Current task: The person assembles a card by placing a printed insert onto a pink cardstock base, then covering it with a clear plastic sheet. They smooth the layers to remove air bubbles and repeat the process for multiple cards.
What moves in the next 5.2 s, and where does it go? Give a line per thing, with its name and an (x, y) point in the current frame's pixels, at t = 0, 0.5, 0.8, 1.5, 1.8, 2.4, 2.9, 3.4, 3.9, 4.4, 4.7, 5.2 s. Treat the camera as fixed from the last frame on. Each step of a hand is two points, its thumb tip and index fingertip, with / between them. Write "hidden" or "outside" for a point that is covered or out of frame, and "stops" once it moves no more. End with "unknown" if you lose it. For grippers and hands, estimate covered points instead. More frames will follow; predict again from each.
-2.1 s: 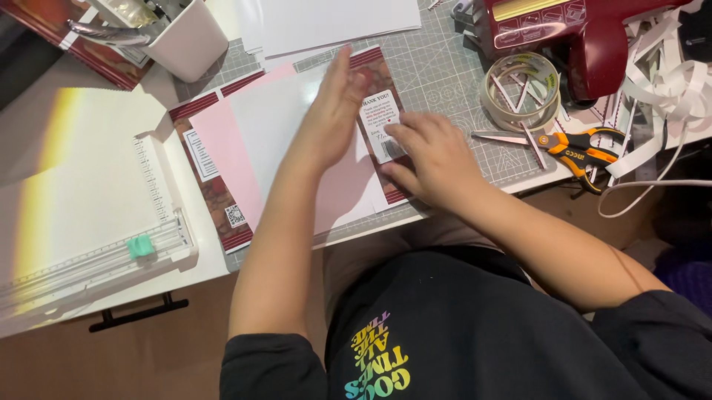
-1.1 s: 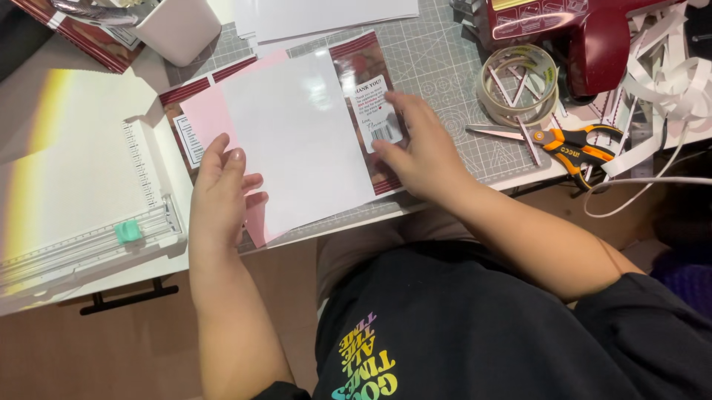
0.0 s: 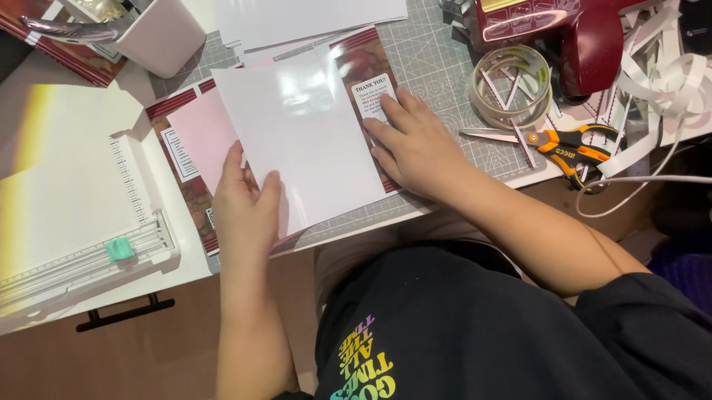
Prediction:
glossy maroon printed wrapper sheet with white back: (311, 133) (328, 128) (345, 119) stops
left hand: (274, 177)/(240, 145) (275, 131)/(253, 89) (337, 121)/(331, 83) (345, 139)/(335, 92) (348, 141)/(335, 90) (353, 143)/(343, 90) (363, 158)/(346, 86) (357, 153)/(343, 89) (335, 98)/(328, 60) stops
right hand: (374, 147)/(367, 121) (373, 148)/(365, 123) (373, 158)/(364, 124) (356, 159)/(351, 125) (358, 161)/(355, 129) (363, 160)/(361, 135) (388, 157)/(383, 137) (361, 174)/(359, 150) (360, 175)/(355, 147) (360, 175)/(355, 147) (361, 175)/(355, 148) (348, 135)/(342, 100)

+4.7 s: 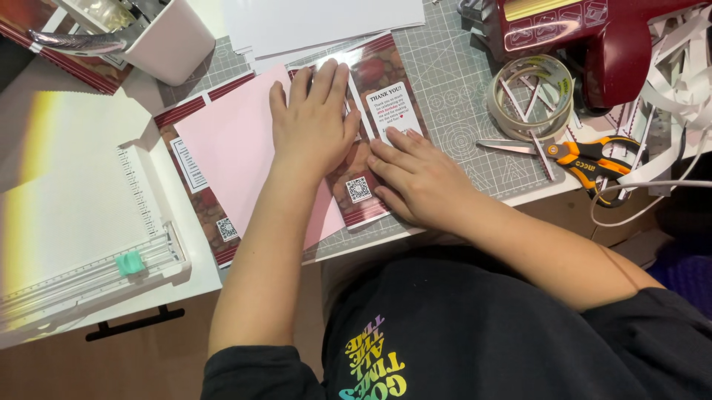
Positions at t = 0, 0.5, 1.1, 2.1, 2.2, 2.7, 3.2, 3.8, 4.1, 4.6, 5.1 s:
left hand: (354, 109)/(342, 67) (351, 112)/(340, 70) (352, 107)/(340, 67) (350, 105)/(338, 67) (350, 105)/(338, 67) (351, 107)/(341, 69) (379, 130)/(340, 66) (373, 122)/(342, 66) (373, 121)/(341, 65) (360, 110)/(342, 66) (342, 112)/(342, 66)
right hand: (376, 189)/(371, 161) (363, 147)/(358, 112) (365, 149)/(360, 115) (366, 148)/(360, 115) (365, 148)/(359, 115) (365, 149)/(360, 116) (389, 191)/(392, 142) (381, 201)/(396, 144) (383, 202)/(395, 144) (384, 202)/(393, 150) (363, 151)/(358, 116)

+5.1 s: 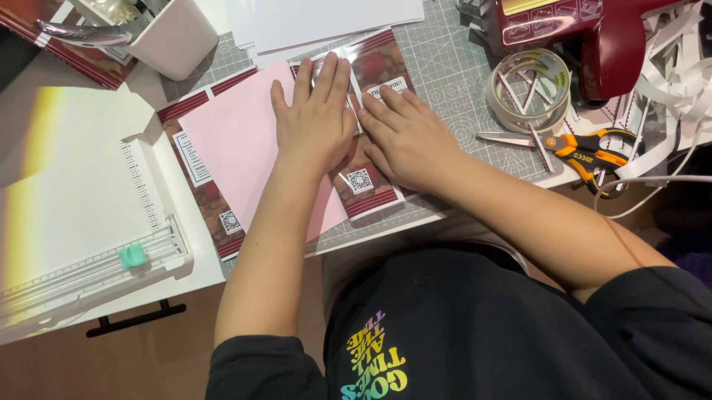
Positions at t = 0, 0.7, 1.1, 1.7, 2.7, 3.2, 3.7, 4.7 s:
left hand: (344, 107)/(344, 63) (293, 75)/(294, 31) (292, 63)/(294, 30) (326, 156)/(314, 111) (358, 207)/(341, 158) (378, 192)/(368, 143) (335, 175)/(331, 126) (282, 61)/(235, 38)
right hand: (365, 145)/(360, 111) (367, 147)/(362, 111) (366, 146)/(361, 111) (366, 148)/(361, 113) (391, 156)/(379, 134) (383, 181)/(383, 134) stops

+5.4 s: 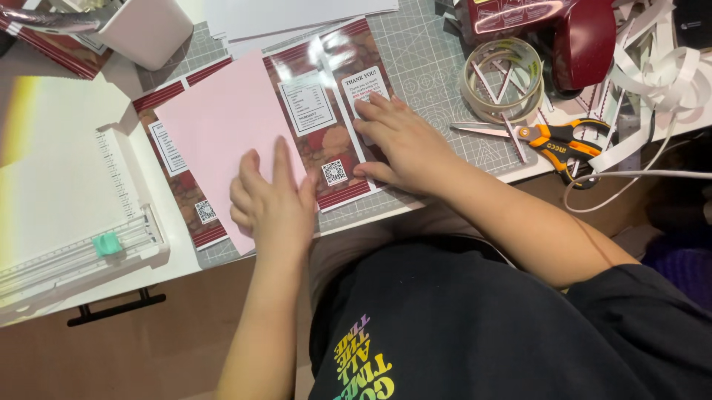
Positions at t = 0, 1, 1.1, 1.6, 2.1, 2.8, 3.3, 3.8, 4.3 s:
glossy maroon printed wrapper sheet with white back: (336, 116) (337, 107) (338, 107) (336, 101) (337, 104) (339, 117) (338, 112) (318, 128) (304, 141)
pink cardstock sheet: (236, 149) (236, 149) (236, 149) (236, 149) (236, 149) (236, 149) (240, 151) (246, 156) (374, 144)
left hand: (313, 178)/(280, 142) (314, 183)/(299, 131) (315, 185)/(294, 127) (275, 87)/(239, 56) (259, 46)/(210, 23) (342, 225)/(278, 167) (204, 170)/(168, 158) (245, 168)/(216, 145) (273, 156)/(217, 124)
right hand: (354, 172)/(356, 126) (345, 230)/(323, 204) (345, 233)/(323, 205) (348, 243)/(324, 200) (349, 243)/(323, 199) (354, 195)/(343, 149) (361, 146)/(379, 88) (352, 160)/(362, 111) (380, 117)/(377, 86)

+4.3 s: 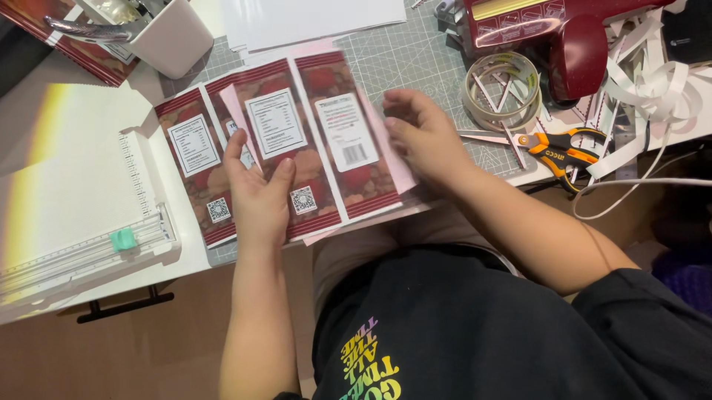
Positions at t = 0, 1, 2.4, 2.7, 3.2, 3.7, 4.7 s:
glossy maroon printed wrapper sheet with white back: (317, 147) (227, 157) (188, 170) stops
pink cardstock sheet: (384, 150) (314, 105) (233, 156) (219, 168) stops
glossy maroon printed wrapper sheet with white back: (324, 18) (324, 18) (324, 18) outside outside (338, 107) (332, 136)
left hand: (288, 160)/(238, 129) (197, 175)/(189, 160) (334, 58)/(327, 32) (337, 42)/(324, 32) (328, 36)/(329, 52) (432, 147)/(425, 147) (382, 141)/(370, 102)
right hand: (390, 126)/(387, 97) (392, 104)/(385, 84) (307, 209)/(307, 171) (325, 171)/(314, 155) (378, 111)/(371, 100) (427, 99)/(452, 62) (435, 110)/(437, 97)

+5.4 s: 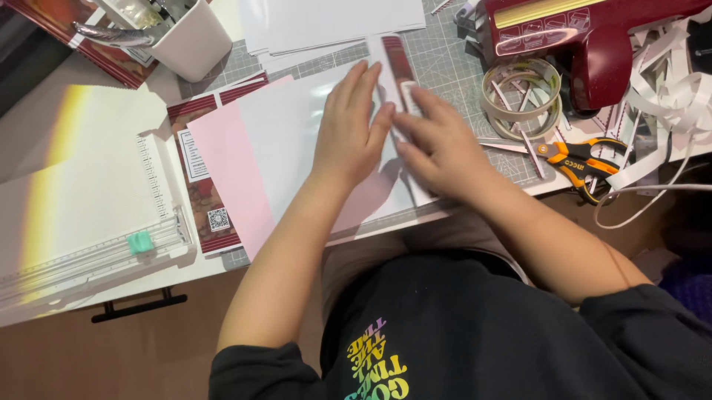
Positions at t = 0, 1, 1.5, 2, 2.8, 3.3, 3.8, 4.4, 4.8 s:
left hand: (387, 104)/(378, 67) (375, 121)/(381, 84) (366, 112)/(381, 71) (367, 113)/(375, 71) (370, 110)/(377, 73) (376, 110)/(378, 75) (378, 111)/(378, 76) (388, 117)/(379, 74) (390, 114)/(379, 72)
right hand: (402, 147)/(394, 115) (403, 131)/(398, 115) (400, 91)/(403, 82) (386, 77)/(411, 72) (390, 67)/(411, 73) (380, 80)/(409, 60) (385, 79)/(409, 65) (386, 46)/(406, 45) (387, 77)/(410, 62)

